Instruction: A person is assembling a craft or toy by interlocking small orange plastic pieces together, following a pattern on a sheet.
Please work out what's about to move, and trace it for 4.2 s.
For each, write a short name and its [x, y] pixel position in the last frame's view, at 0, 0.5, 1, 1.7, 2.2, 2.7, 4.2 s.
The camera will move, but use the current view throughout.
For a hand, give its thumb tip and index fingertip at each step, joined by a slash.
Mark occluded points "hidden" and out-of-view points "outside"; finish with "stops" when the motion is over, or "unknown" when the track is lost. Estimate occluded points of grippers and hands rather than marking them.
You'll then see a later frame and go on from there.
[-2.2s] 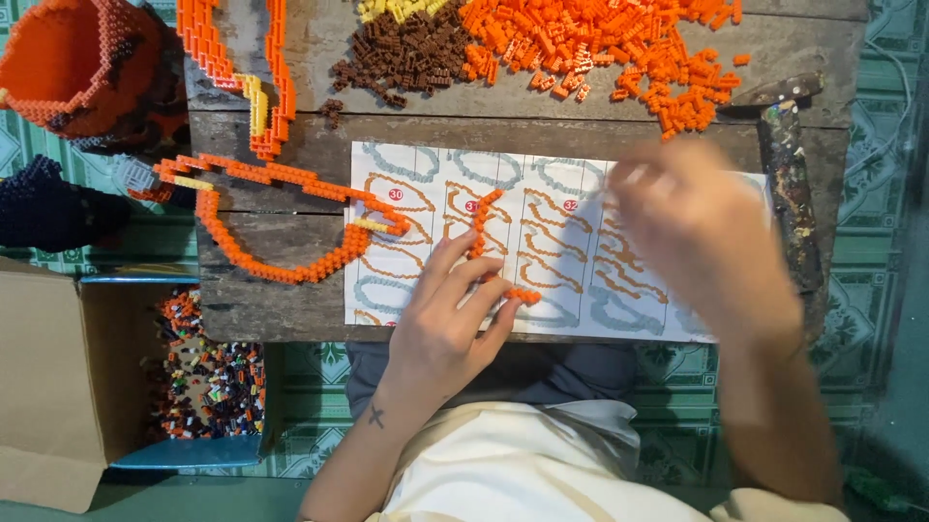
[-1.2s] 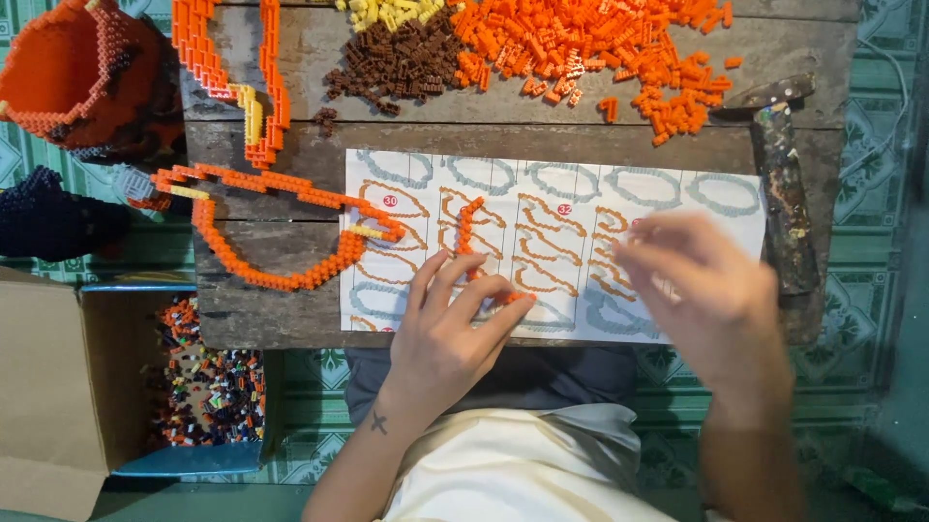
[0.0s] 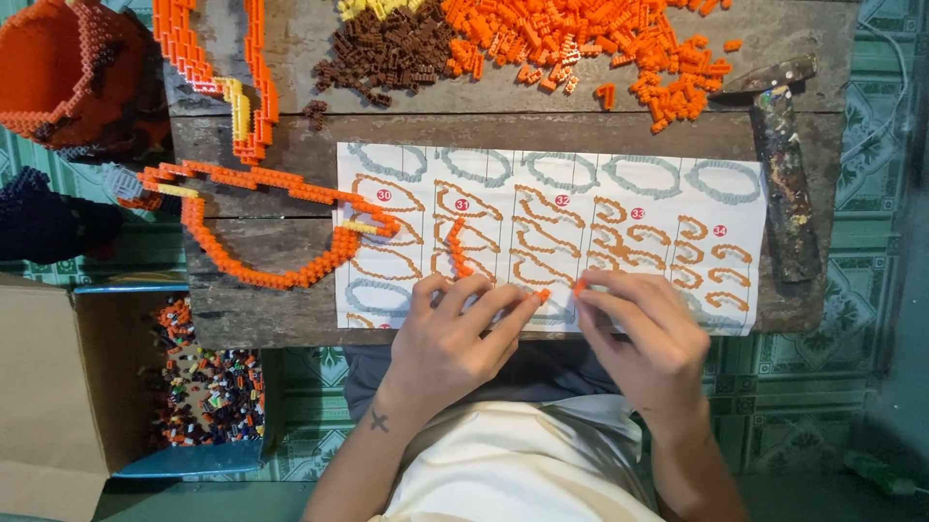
curved strip of interlocked orange pieces: [467, 273] [468, 274] [468, 275] [451, 248] stops
small orange plastic piece: [578, 287] [555, 290] [549, 292] hidden hidden hidden hidden
left hand: [525, 317]/[539, 301] [526, 317]/[535, 303] [515, 320]/[532, 292] [491, 303]/[505, 290] [489, 299]/[500, 285] [488, 298]/[497, 287] [497, 302]/[502, 295]
right hand: [583, 292]/[579, 294] [552, 300]/[553, 294] [555, 313]/[554, 299] [657, 99]/[660, 55] [716, 56]/[680, 29] [656, 58]/[635, 33] [607, 251]/[607, 237]

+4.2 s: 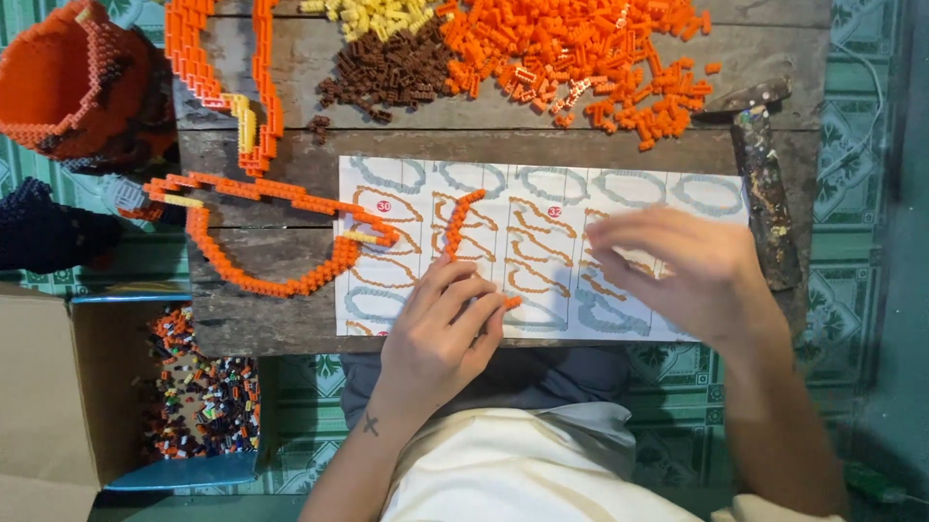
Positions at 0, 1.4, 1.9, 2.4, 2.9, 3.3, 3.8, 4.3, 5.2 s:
curved strip of interlocked orange pieces: [450, 255] [461, 254] [461, 255] [488, 298] [495, 309] [513, 337] stops
left hand: [496, 306]/[501, 300] [514, 312]/[516, 303] [515, 313]/[515, 304] [488, 322]/[498, 314] [481, 310]/[463, 253] [483, 339]/[470, 294] [487, 342]/[483, 296] [488, 339]/[476, 298] [475, 326]/[471, 281]
right hand: [602, 257]/[601, 243] [537, 308]/[536, 303] [531, 308]/[528, 308] [583, 278]/[573, 265] [558, 299]/[560, 272] [572, 332]/[578, 309] [573, 344]/[585, 316] [582, 336]/[589, 306] [579, 336]/[586, 313]

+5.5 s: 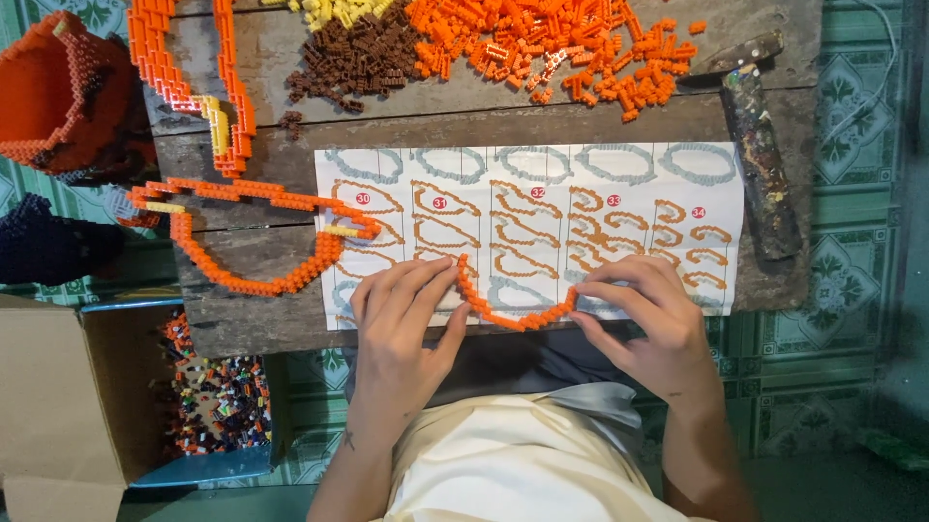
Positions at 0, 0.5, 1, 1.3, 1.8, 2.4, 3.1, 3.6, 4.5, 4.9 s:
curved strip of interlocked orange pieces: [507, 323] [504, 321] [504, 311] [502, 306] [501, 307] [505, 308] [518, 323] [507, 306] [549, 317] [548, 317]
left hand: [463, 312]/[456, 268] [470, 323]/[474, 304] [487, 324]/[494, 303] [474, 303]/[478, 293] [473, 300]/[475, 288] [478, 299]/[482, 275] [493, 312]/[495, 300] [520, 314]/[503, 296] [540, 330]/[541, 308] [540, 330]/[542, 311]
right hand: [577, 319]/[579, 292] [578, 323]/[571, 296] [574, 318]/[569, 294] [573, 308]/[565, 287] [573, 306]/[565, 286] [571, 305]/[565, 280] [582, 314]/[573, 296] [594, 328]/[583, 286] [592, 326]/[596, 318] [593, 324]/[596, 316]

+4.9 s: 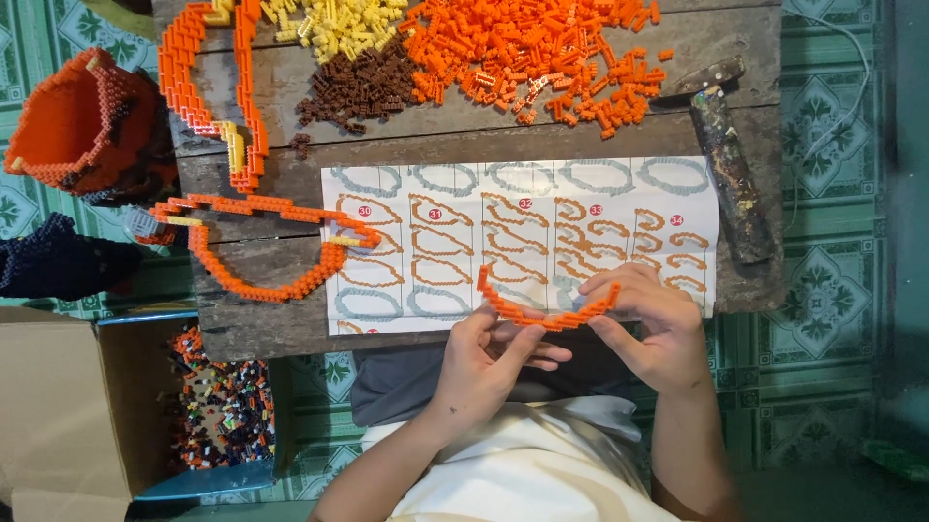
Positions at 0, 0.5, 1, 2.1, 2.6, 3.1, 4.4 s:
curved strip of interlocked orange pieces: [543, 322] [542, 322] [544, 326] [544, 331] [544, 329] [528, 312] [509, 294]
left hand: [536, 334]/[538, 317] [535, 337]/[536, 322] [539, 341]/[538, 327] [538, 349]/[541, 327] [498, 323]/[486, 280] [477, 296]/[485, 280] [464, 279]/[468, 257]
right hand: [585, 327]/[588, 319] [599, 321]/[600, 314] [612, 314]/[613, 310] [612, 314]/[611, 308] [621, 302]/[608, 304] [581, 291]/[586, 287] [566, 275]/[557, 258]

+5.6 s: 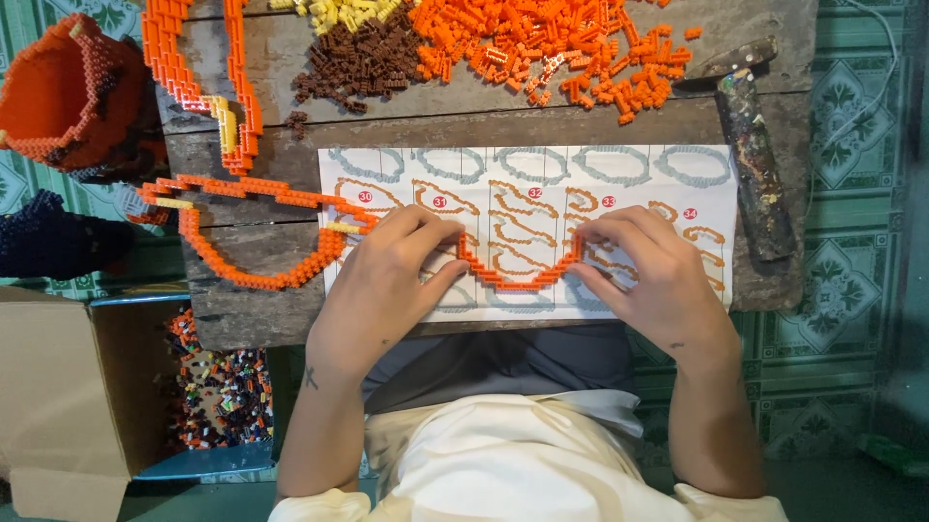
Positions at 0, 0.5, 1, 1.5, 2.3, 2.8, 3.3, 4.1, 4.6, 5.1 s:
curved strip of interlocked orange pieces: [518, 286] [517, 286] [522, 292] [532, 292] [503, 308] [472, 313] [480, 297] [491, 303] stops
left hand: [462, 264]/[462, 238] [463, 268]/[460, 236] [467, 277]/[465, 243] [472, 276]/[470, 244] [425, 237]/[434, 206] [412, 276]/[426, 256] [453, 298]/[461, 280] [474, 289]/[464, 260] [475, 288]/[468, 244] [474, 292]/[464, 241]
right hand: [575, 268]/[580, 235] [575, 266]/[581, 231] [587, 264]/[590, 237] [594, 266]/[609, 237] [513, 331]/[504, 300] [501, 313]/[474, 298] [502, 314]/[487, 300] [582, 288]/[568, 267] [583, 232]/[576, 216] [411, 22]/[406, 11]

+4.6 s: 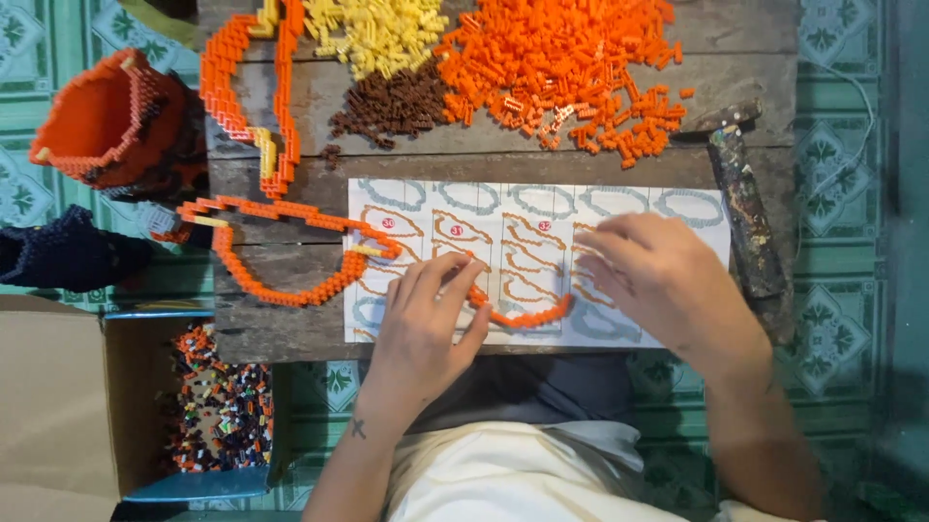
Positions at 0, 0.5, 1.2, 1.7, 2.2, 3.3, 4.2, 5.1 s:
curved strip of interlocked orange pieces: [507, 320] [506, 314] [498, 325] [479, 344] [467, 344] [478, 329] [470, 316] [460, 316]
small yellow plastic piece: hidden hidden hidden hidden hidden [520, 286] [508, 282] [485, 267]
left hand: [487, 307]/[484, 265] [487, 310]/[481, 261] [473, 296]/[461, 255] [468, 296]/[463, 277] [484, 305]/[488, 282] [511, 303]/[512, 289] [505, 299]/[499, 285] [487, 288]/[483, 260]
right hand: [589, 259]/[584, 243] [443, 69]/[440, 59] [376, 52]/[366, 38] [448, 80]/[434, 68] [578, 278]/[572, 254] [529, 298]/[526, 280] [499, 190]/[482, 177] [411, 47]/[419, 42]

